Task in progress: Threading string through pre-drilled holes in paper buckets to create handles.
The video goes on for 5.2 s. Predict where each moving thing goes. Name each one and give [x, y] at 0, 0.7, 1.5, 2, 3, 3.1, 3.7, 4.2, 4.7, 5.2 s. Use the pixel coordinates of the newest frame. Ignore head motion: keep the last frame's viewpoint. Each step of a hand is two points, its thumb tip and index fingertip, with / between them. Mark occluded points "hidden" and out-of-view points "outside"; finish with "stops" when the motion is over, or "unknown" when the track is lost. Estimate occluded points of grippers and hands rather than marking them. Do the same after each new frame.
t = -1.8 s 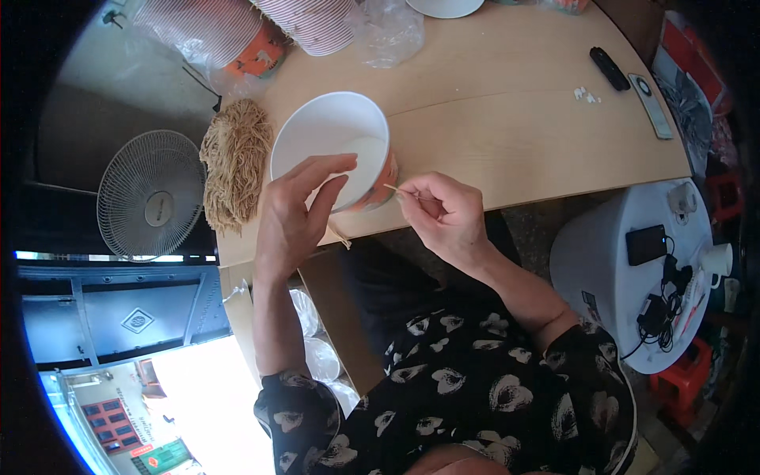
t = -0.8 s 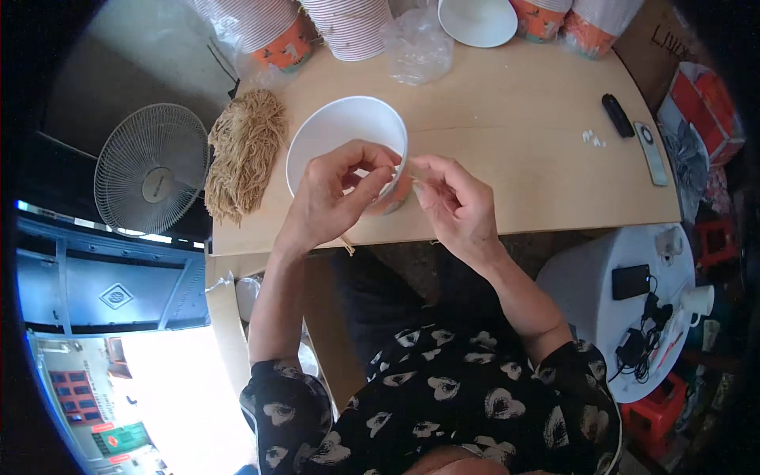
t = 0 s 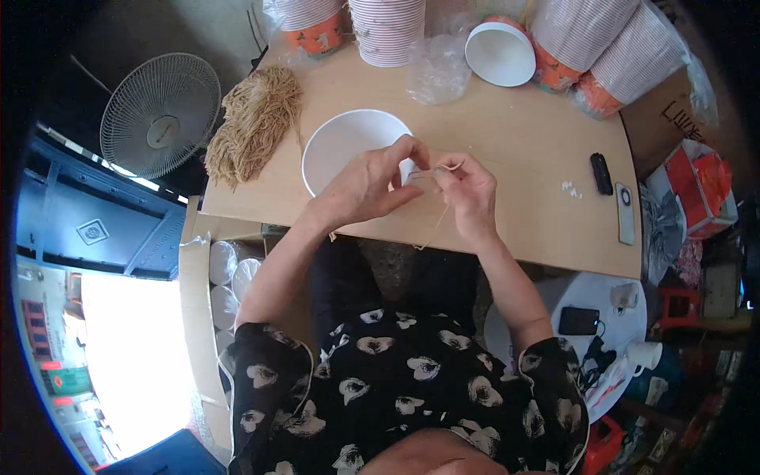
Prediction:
piece of tan twine: [442, 170] [444, 185] [434, 183] [446, 176] [434, 170] [435, 170] [430, 169] [427, 176] [432, 176] [423, 183]
left hand: [423, 187]/[422, 170] [414, 169]/[411, 170] [413, 177]/[409, 179] [420, 174]/[419, 183] [417, 175]/[423, 167] [418, 173]/[421, 170] [417, 175]/[420, 173] [417, 185]/[420, 177] stops
right hand: [435, 173]/[435, 168] [447, 189]/[443, 162] [440, 200]/[440, 187] [450, 183]/[452, 173] [434, 176]/[435, 169] [434, 180]/[435, 173] [434, 175]/[426, 177] [437, 173]/[427, 177] [446, 163]/[434, 167] [428, 185]/[425, 183]

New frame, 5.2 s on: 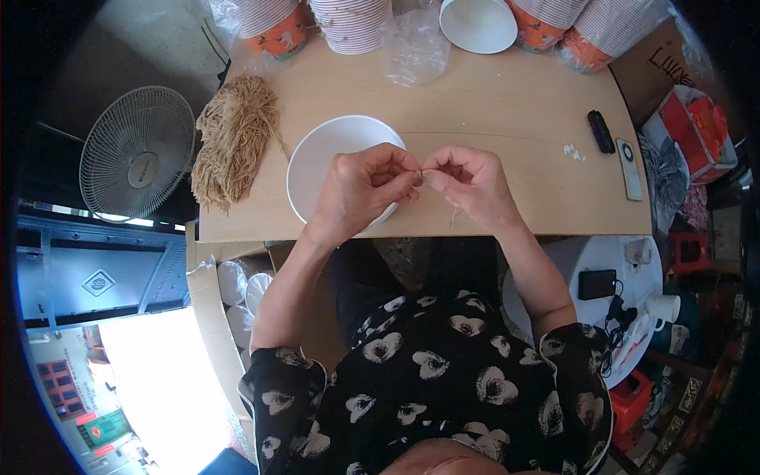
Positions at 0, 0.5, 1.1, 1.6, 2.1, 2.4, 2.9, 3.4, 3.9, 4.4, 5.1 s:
piece of tan twine: [422, 175] [429, 178] [428, 171] [428, 171] [434, 184] [431, 182] [427, 186] [427, 187] [440, 207] [410, 229] [384, 243]
left hand: [414, 176]/[414, 172] [413, 175]/[415, 174] [415, 179]/[418, 174] [417, 189]/[421, 172] [416, 192]/[419, 188] [418, 194]/[420, 190] [410, 197]/[406, 192] [417, 195]/[416, 188] [375, 211]/[382, 200] [323, 154]/[322, 121] [411, 249]/[412, 203]
right hand: [427, 176]/[424, 174] [439, 167]/[431, 174] [433, 168]/[429, 170] [436, 162]/[432, 164] [439, 193]/[440, 189] [437, 185]/[438, 185] [438, 175]/[440, 179] [436, 182]/[436, 175] [503, 216]/[496, 203] [469, 261]/[460, 256] [402, 237]/[396, 242]

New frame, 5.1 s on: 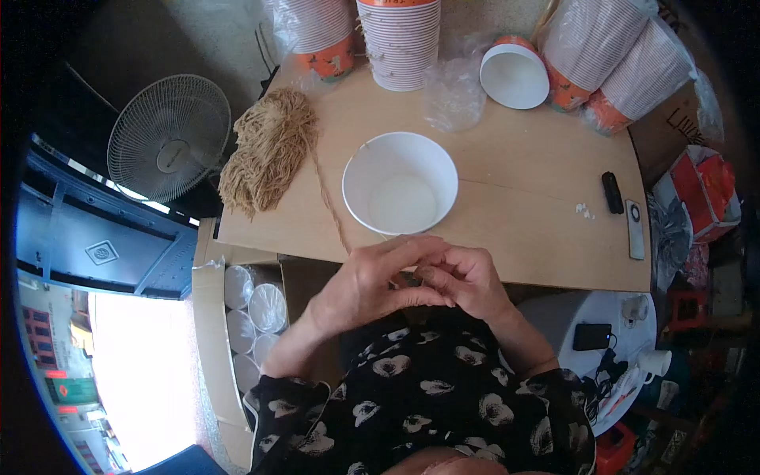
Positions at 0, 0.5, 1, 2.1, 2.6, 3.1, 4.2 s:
orange paper bucket with white inside: [400, 184] [400, 184] [383, 194] [381, 184] [382, 184] [393, 181] [422, 169]
piece of tan twine: [410, 273] [366, 242] [362, 202] [394, 165] [396, 165] [401, 174] [416, 157]
left hand: [434, 282]/[442, 241] [352, 266]/[352, 260] [341, 214]/[335, 207] [393, 219]/[394, 215] [396, 219]/[398, 213] [398, 217]/[400, 212] [377, 169]/[382, 158]
right hand: [426, 270]/[418, 274] [448, 255]/[445, 248] [424, 230]/[418, 223] [416, 214]/[409, 197] [415, 215]/[410, 200] [409, 202]/[404, 199] [401, 189]/[403, 187]

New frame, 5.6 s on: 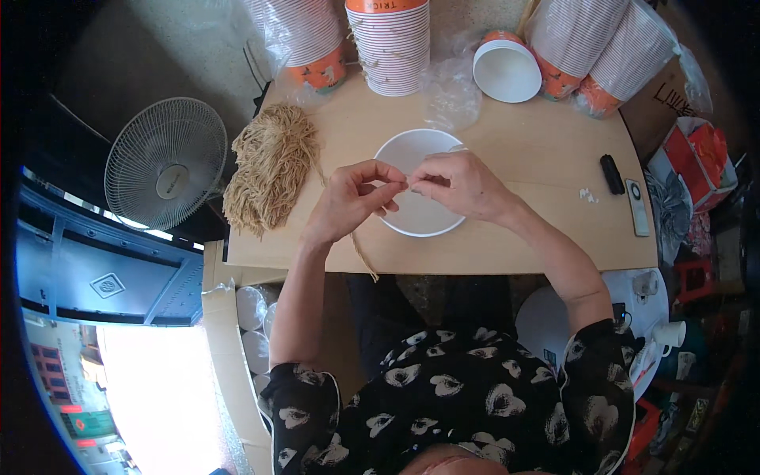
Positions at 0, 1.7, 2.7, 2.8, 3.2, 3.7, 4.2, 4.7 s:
piece of tan twine: [407, 182] [428, 165] [425, 176] [426, 175] [425, 175] [430, 182] [425, 186] [424, 183]
left hand: [396, 186]/[401, 183] [412, 183]/[417, 170] [419, 191]/[419, 163] [420, 188]/[420, 164] [418, 185]/[416, 177] stops
right hand: [420, 188]/[418, 182] [436, 162]/[434, 167] [428, 171]/[427, 176] [428, 173]/[427, 179] [427, 176]/[426, 183] [436, 177]/[436, 165] [427, 196]/[433, 187] [435, 189]/[437, 186]

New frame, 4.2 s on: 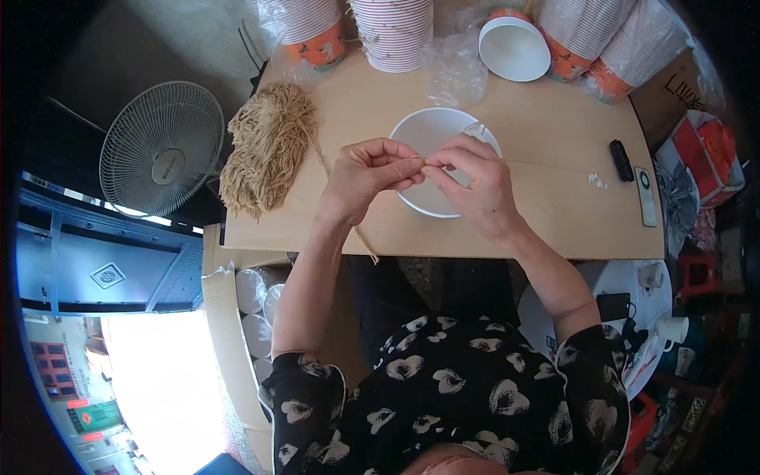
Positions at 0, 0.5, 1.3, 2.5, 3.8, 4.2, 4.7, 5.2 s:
orange paper bucket with white inside: [444, 163] [444, 163] [444, 163] [444, 163] [444, 163] [438, 160] [482, 196] [473, 120]
piece of tan twine: [427, 164] [426, 161] [428, 164] [430, 161] [455, 166] [433, 168] [473, 152] [478, 87]
left hand: [415, 163]/[415, 157] [416, 162]/[418, 158] [419, 167]/[422, 163] [419, 169]/[422, 148] [411, 181]/[409, 174] [410, 160]/[397, 127] [443, 154]/[453, 137] [371, 114]/[412, 106]
right hand: [429, 175]/[435, 165] [438, 167]/[440, 164] [442, 155]/[434, 158] [435, 160]/[432, 162] [468, 167]/[470, 167] [481, 169]/[481, 164] [473, 157]/[475, 140] [502, 98]/[502, 85]

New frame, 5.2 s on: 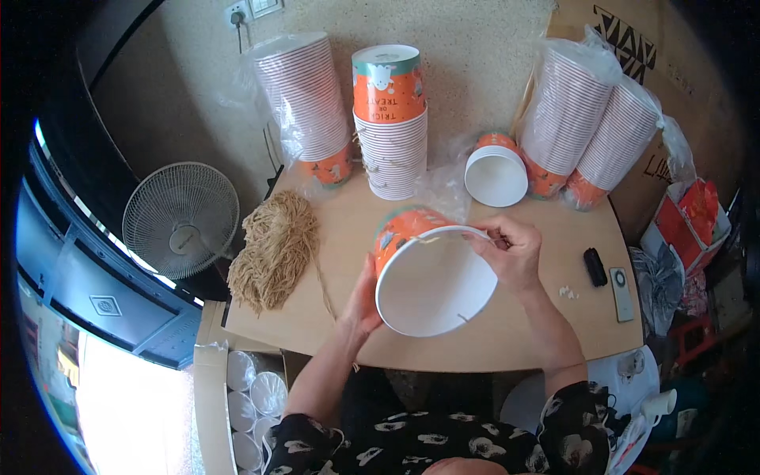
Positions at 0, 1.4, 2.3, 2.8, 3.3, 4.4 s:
orange paper bucket with white inside: [432, 271] [388, 83] [391, 96] [391, 96] [391, 96] hidden
orange paper bucket with white inside: [495, 177] [495, 177] [493, 178] [483, 211] [429, 272] [426, 272]
long loose twine strands: [325, 294] [325, 294] [325, 294] [325, 294] [325, 294] [327, 312]
left hand: [359, 250]/[396, 241] [356, 85]/[358, 84] [466, 175]/[460, 172] [442, 211]/[445, 199] [351, 311]/[354, 307] [355, 367]/[361, 368]
right hand: [465, 242]/[466, 231] [427, 93]/[421, 86] [524, 182]/[531, 183] [507, 269]/[531, 197] [437, 316]/[452, 274] [374, 374]/[373, 370]

